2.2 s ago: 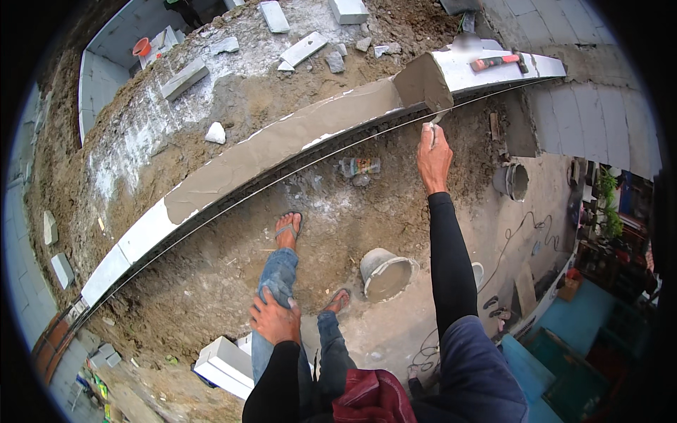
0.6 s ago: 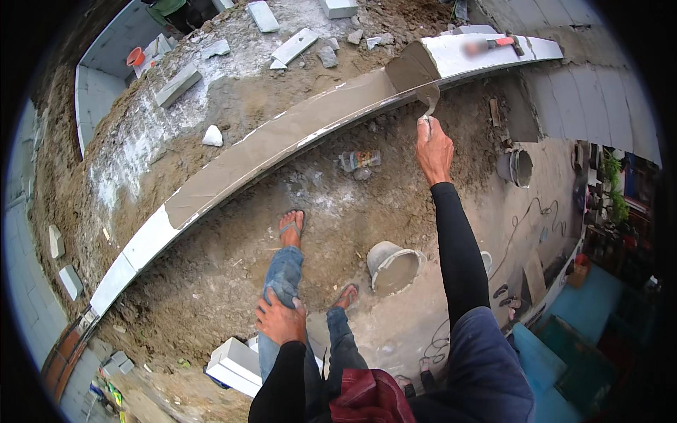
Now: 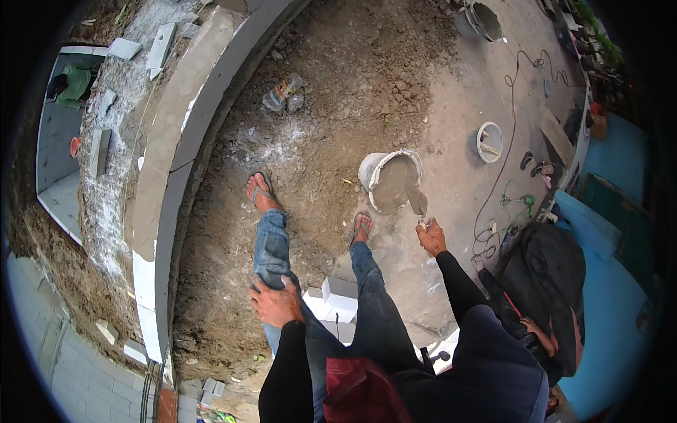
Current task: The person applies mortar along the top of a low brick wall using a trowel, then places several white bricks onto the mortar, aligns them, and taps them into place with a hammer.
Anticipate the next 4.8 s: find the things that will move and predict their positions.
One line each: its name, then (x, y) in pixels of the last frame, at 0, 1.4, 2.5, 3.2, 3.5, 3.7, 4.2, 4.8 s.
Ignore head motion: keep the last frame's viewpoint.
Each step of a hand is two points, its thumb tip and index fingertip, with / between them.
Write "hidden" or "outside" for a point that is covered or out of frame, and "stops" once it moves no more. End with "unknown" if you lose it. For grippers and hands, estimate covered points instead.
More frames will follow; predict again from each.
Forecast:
mortar trowel with wooden handle: (420, 209) (404, 202) (404, 202) (404, 202) (404, 202) (404, 202) (404, 202) hidden
long white lightweight brick: (300, 334) (300, 334) (300, 334) (299, 328) (303, 321) (302, 326) (325, 337) (326, 356)
left hand: (284, 280)/(255, 279) (313, 324)/(308, 329) (350, 336)/(341, 348) (325, 324)/(316, 341) (332, 316)/(321, 333) (331, 324)/(321, 336) (345, 341)/(333, 346) (348, 393)/(306, 382)
right hand: (417, 226)/(424, 222) (450, 277)/(459, 272) (426, 276)/(424, 259) (431, 295)/(419, 280) (432, 292)/(426, 273) (433, 291)/(426, 273) (417, 308)/(404, 294) (351, 356)/(298, 363)

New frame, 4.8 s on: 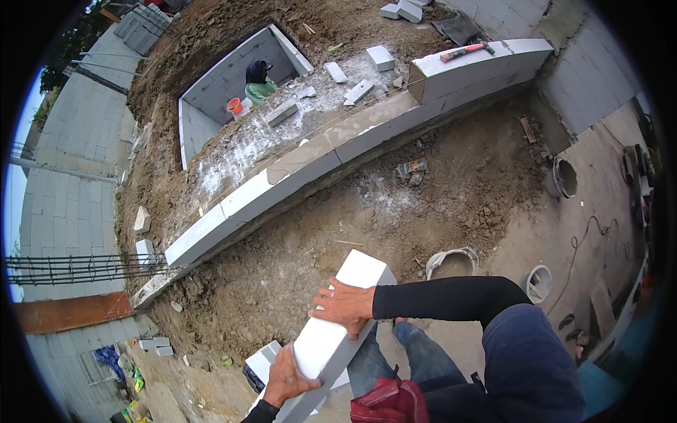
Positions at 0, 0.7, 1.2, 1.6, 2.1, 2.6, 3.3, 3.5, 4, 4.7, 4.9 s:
long white lightweight brick: (336, 326) (285, 105) (329, 113) (351, 121) (362, 120) (360, 123) (360, 125) (357, 128) (360, 128) (335, 139) (335, 139)
hammer with red and black handle: (467, 51) (467, 51) (467, 51) (467, 51) hidden hidden hidden hidden hidden (426, 186) (390, 223)
left hand: (319, 384)/(293, 347) (220, 140)/(223, 87) (287, 127)/(289, 92) (317, 134)/(316, 102) (330, 133)/(329, 100) (334, 135)/(331, 105) (331, 137)/(331, 104) (331, 136)/(330, 103) (333, 135)/(329, 96) (254, 249)/(246, 226) (266, 223)/(252, 194)
right hand: (358, 336)/(313, 312) (286, 107)/(263, 62) (333, 114)/(319, 78) (362, 121)/(342, 87) (375, 119)/(355, 87) (377, 122)/(356, 90) (377, 123)/(356, 89) (372, 95)/(372, 62) (452, 55)/(467, 59) (401, 211)/(402, 221) (367, 242)/(366, 250)

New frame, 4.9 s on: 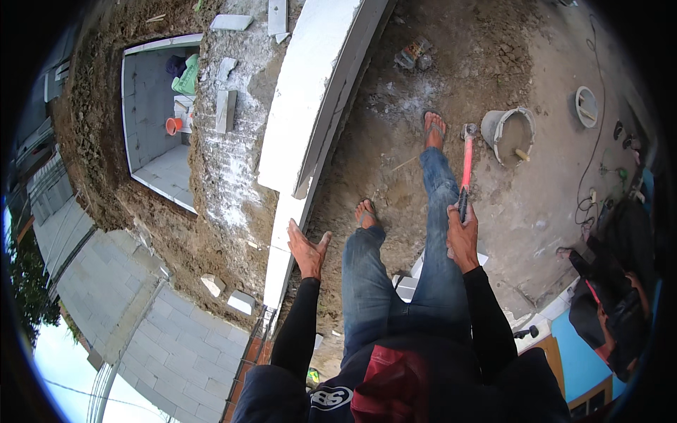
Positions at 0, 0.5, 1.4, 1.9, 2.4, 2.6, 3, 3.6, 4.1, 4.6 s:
long white lightweight brick: (307, 85) (307, 85) (314, 39) (322, 33) (327, 45) (328, 53) (326, 56) (333, 37) (326, 44) (328, 44)
hammer with red and black handle: (468, 171) (417, 142) (427, 166) (332, 124) (275, 9) outside outside (380, 14) (309, 175) (313, 217)
left hand: (331, 232)/(293, 219) (319, 165)/(298, 160) (324, 142)/(279, 139) (325, 139)/(280, 139) (330, 146)/(283, 145) (330, 149)/(282, 146) (330, 151)/(286, 144) (329, 144)/(285, 140) stops
right hand: (453, 203)/(455, 207) (407, 171)/(409, 172) (424, 166)/(427, 159) (427, 90)/(440, 46) outside outside outside (437, 4)/outside (393, 148)/(390, 122) (388, 210)/(374, 200)

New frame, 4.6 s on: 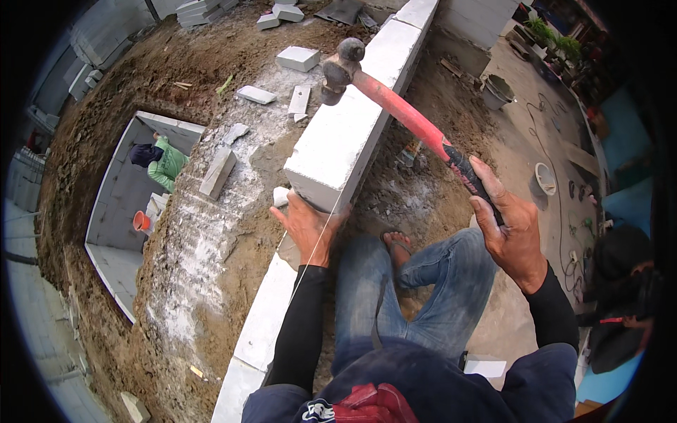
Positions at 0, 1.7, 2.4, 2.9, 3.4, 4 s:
hammer with red and black handle: (421, 127) (392, 218) (421, 118) (431, 94) (422, 291) (357, 272)
left hand: (346, 205)/(301, 192) (341, 212)/(300, 191) (341, 211)/(303, 188) (341, 212)/(300, 191) (346, 206)/(301, 183) (343, 202)/(308, 178)
right hand: (471, 204)/(465, 165) (385, 264)/(376, 269) (475, 161)/(481, 156) (473, 147)/(480, 145) (443, 312)/(454, 300) (390, 286)/(410, 271)

